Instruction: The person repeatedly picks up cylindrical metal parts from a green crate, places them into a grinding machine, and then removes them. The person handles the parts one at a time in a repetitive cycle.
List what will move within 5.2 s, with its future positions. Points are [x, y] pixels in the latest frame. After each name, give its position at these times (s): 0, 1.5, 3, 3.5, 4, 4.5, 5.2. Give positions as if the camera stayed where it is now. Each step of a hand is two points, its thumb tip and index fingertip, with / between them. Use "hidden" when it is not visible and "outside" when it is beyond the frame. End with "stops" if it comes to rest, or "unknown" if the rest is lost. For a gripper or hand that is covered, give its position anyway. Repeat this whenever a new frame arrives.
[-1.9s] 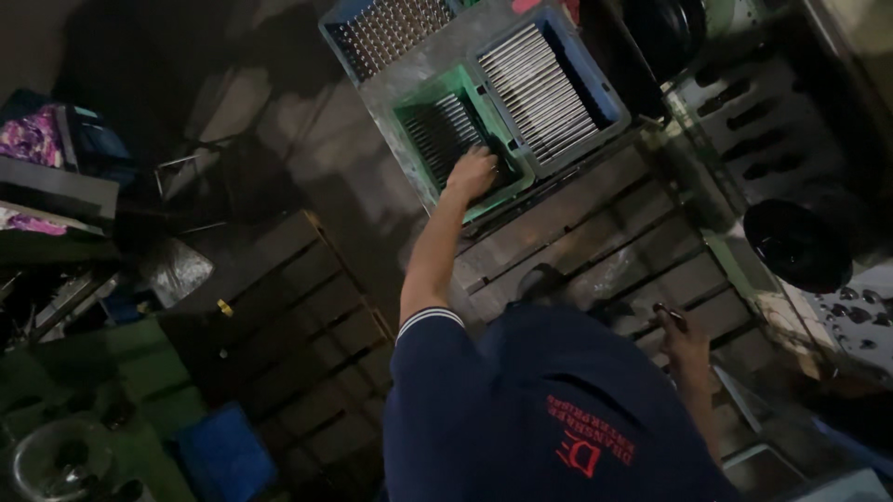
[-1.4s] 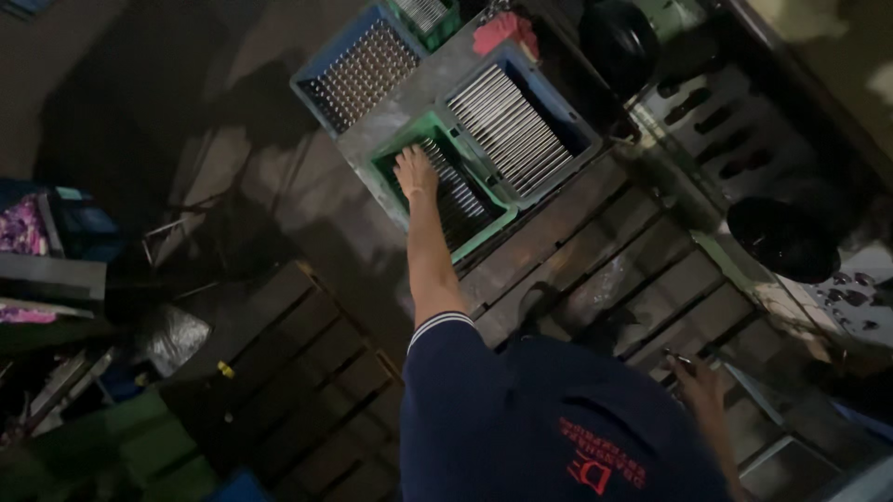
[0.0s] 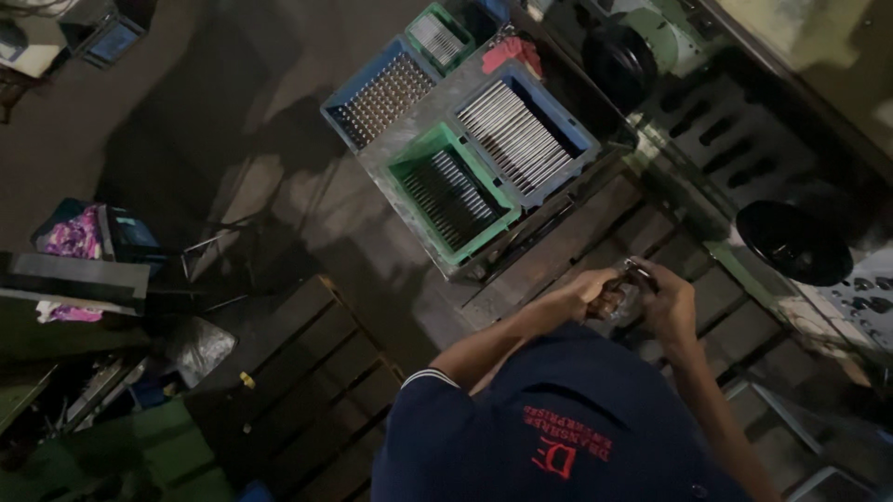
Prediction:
steel shaft: [614, 283] [632, 268] [551, 288] [605, 284] [593, 296] [661, 253] outside
metal driving dog clamp: [631, 265] [646, 251] [555, 268] [608, 261] [593, 273] [658, 225] outside
small hex key: [645, 273] [661, 268] [747, 345] [785, 347] [805, 340] outside hidden
left hand: [624, 270]/[619, 286] [628, 247]/[664, 251] [569, 272]/[567, 278] [615, 276]/[617, 280] [600, 289]/[601, 293] [672, 243]/[668, 253] outside
right hand: [638, 279]/[634, 259] [664, 280]/[670, 285] [741, 333]/[732, 340] [778, 339]/[769, 340] [801, 334]/[787, 335] outside outside

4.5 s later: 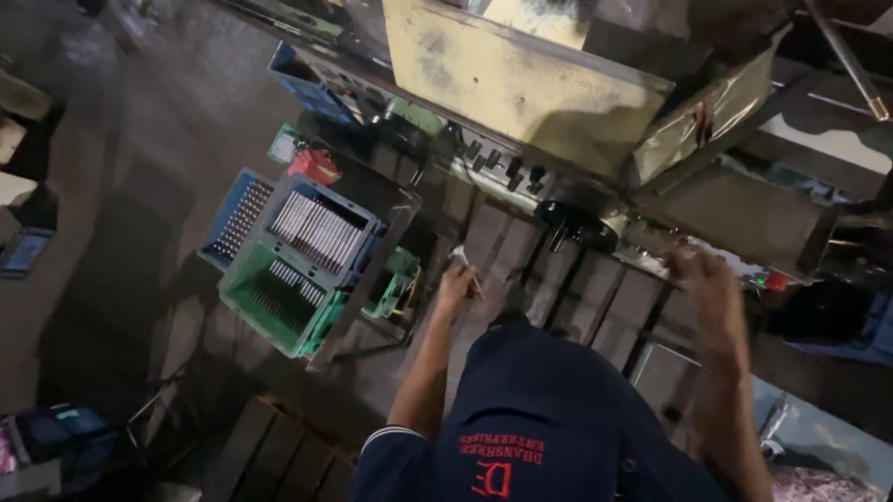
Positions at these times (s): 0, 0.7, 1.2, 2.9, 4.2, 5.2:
steel shaft: [470, 275] outside outside outside outside hidden
steel shaft: hidden hidden outside outside outside [569, 284]
metal driving dog clamp: [458, 254] outside outside outside outside hidden
metal driving dog clamp: hidden hidden outside outside outside [575, 269]
small hex key: [675, 245] hidden hidden hidden hidden [584, 270]
long steel tailstock lever: [847, 57] [829, 40] [826, 14] hidden [850, 36] [850, 36]
left hand: [476, 262]/[479, 271] outside outside outside outside [576, 291]/[575, 265]
right hand: [686, 252]/[669, 254] [832, 123]/[828, 127] [831, 94]/[822, 102] unknown

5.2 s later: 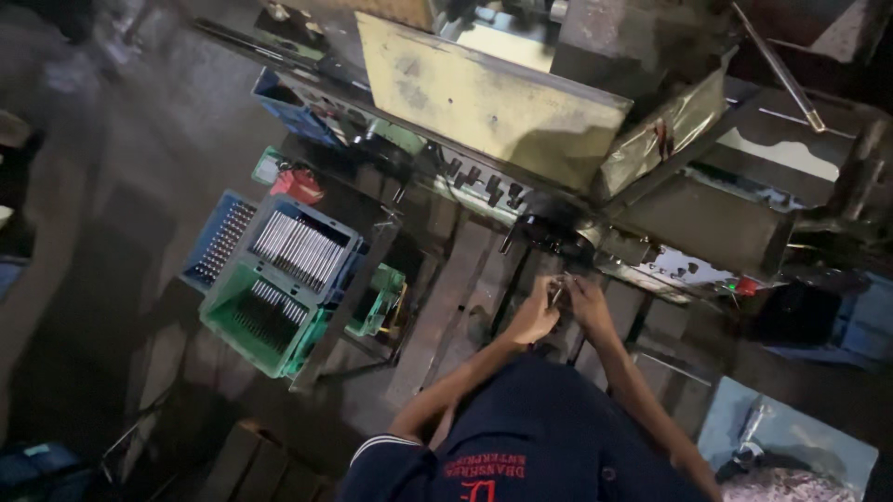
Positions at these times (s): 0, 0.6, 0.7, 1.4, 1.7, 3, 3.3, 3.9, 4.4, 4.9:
steel shaft: [553, 297] [539, 312] [540, 313] [518, 326] [503, 327] [320, 221] hidden hidden hidden hidden
steel shaft: hidden hidden hidden hidden hidden hidden hidden hidden [314, 296] [392, 312]
metal driving dog clamp: [557, 283] [541, 290] [542, 292] [538, 314] [534, 316] [534, 367] [537, 365] [524, 354] [538, 361] [482, 331]
small hex key: [567, 283] [558, 293] [556, 295] [552, 318] [550, 318] [544, 371] [547, 369] [534, 354] [550, 362] [493, 335]
left hand: [560, 304]/[557, 278] [545, 290]/[545, 291] [544, 288]/[545, 290] [540, 315]/[547, 325] [539, 304]/[537, 319] [326, 222]/[326, 216] [302, 244]/[303, 240] [339, 307]/[331, 290] [325, 296]/[322, 287] [394, 309]/[399, 303]
right hand: [569, 278]/[557, 279] [570, 290]/[565, 296] [564, 292]/[561, 298] [552, 327]/[544, 318] [551, 324]/[545, 311] [524, 361]/[527, 356] [527, 360]/[532, 356] [510, 350]/[527, 351] [528, 358]/[544, 358] [482, 336]/[489, 328]

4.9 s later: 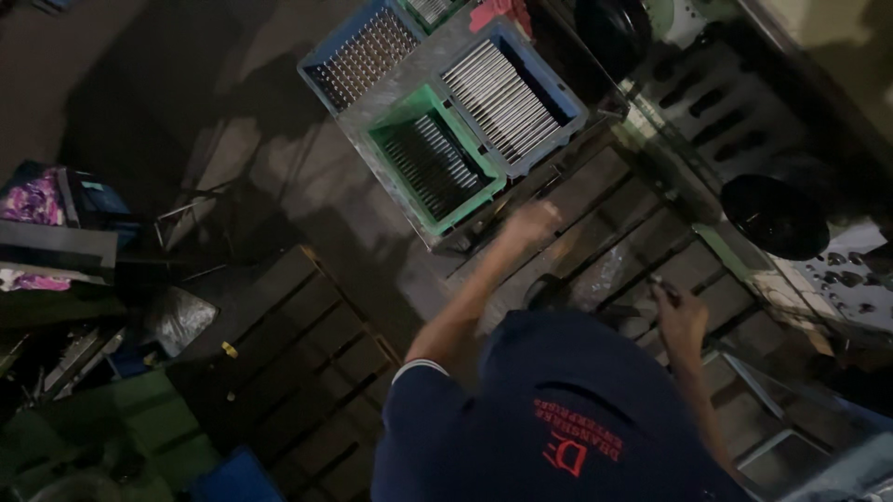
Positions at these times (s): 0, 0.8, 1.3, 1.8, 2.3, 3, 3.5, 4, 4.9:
steel shaft: [544, 216] [633, 266] [629, 262] [631, 247] [636, 247] [648, 265] [606, 260] [562, 248] [631, 224]
metal driving dog clamp: [656, 282] [652, 259] [643, 247] [643, 231] [647, 231] [658, 263] [622, 248] [568, 231] [630, 196]
small hex key: [668, 291] [670, 269] [664, 263] [660, 251] [664, 251] [669, 283] [659, 288] [775, 361] outside
left hand: [549, 213]/[556, 209] [645, 248]/[649, 267] [641, 249]/[655, 247] [632, 231]/[660, 236] [635, 233]/[659, 237] [645, 287]/[707, 278] [622, 260]/[621, 255] [583, 237]/[582, 240] [642, 212]/[641, 219]
right hand: [657, 287]/[662, 282] [685, 269]/[662, 271] [678, 261]/[658, 286] [672, 260]/[663, 276] [673, 257]/[668, 271] [689, 278]/[667, 295] [666, 288]/[654, 291] [774, 343]/[755, 345] outside

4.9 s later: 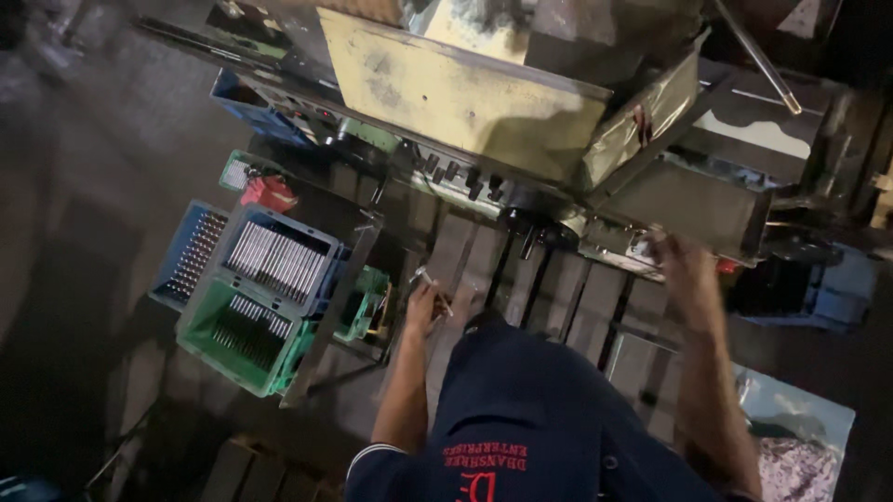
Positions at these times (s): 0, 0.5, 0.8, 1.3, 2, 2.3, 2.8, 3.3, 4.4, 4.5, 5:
steel shaft: hidden hidden outside outside outside outside outside outside outside outside [428, 47]
steel shaft: [435, 293] [441, 142] outside outside outside outside outside outside outside outside hidden
metal driving dog clamp: hidden hidden outside outside outside outside outside outside outside outside [425, 44]
metal driving dog clamp: [421, 273] [426, 108] outside outside outside outside outside outside outside outside hidden
small hex key: [656, 234] hidden hidden hidden hidden hidden hidden hidden hidden hidden [621, 239]
long steel tailstock lever: [756, 53] [727, 28] [724, 16] [726, 15] [720, 20] outside outside [733, 29] [759, 54] stops
left hand: [437, 280]/[442, 284] [446, 135]/[454, 141] outside outside outside outside outside outside outside outside [516, 131]/[524, 119]
right hand: [656, 235]/[649, 247] [749, 127]/[755, 126] [750, 110]/[755, 102] [763, 104]/[751, 109] [754, 92]/[751, 100] [732, 60]/[725, 74] [741, 48]/[723, 61] [758, 93]/[749, 97] [714, 204]/[730, 195] [643, 243]/[655, 228] [621, 241]/[615, 232]

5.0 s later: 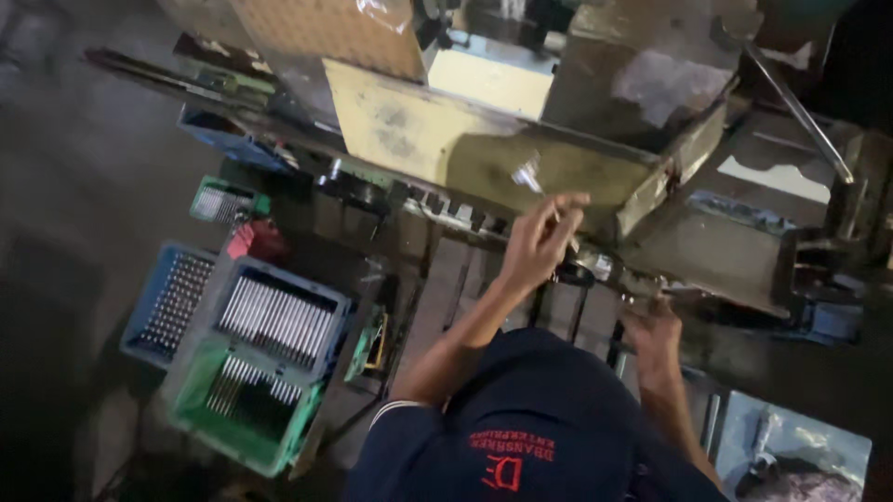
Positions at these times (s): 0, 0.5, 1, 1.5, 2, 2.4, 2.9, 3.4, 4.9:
steel shaft: [550, 209] [569, 349] [562, 351] [548, 354] [527, 372] [531, 367] [416, 321] [289, 276] hidden
metal driving dog clamp: [525, 176] [573, 324] [566, 335] [551, 331] [547, 351] [556, 340] [578, 364] [535, 407] [508, 398]
small hex key: [656, 290] [631, 298] [575, 322] [571, 332] [564, 354] [566, 349] [594, 363] [555, 403] [529, 392]
left hand: [577, 213]/[585, 196] [587, 354]/[595, 340] [578, 348]/[570, 328] [554, 327]/[555, 325] [550, 335]/[549, 334] [550, 336]/[552, 328] [417, 326]/[419, 308] [294, 278]/[292, 264] [305, 374]/[308, 359]
right hand: [656, 293]/[648, 282] [651, 289]/[640, 281] [586, 322]/[576, 322] [581, 329]/[575, 333] [563, 355]/[566, 360] [558, 361]/[559, 336] [578, 353]/[577, 347] [540, 392]/[537, 390] [512, 390]/[521, 389]

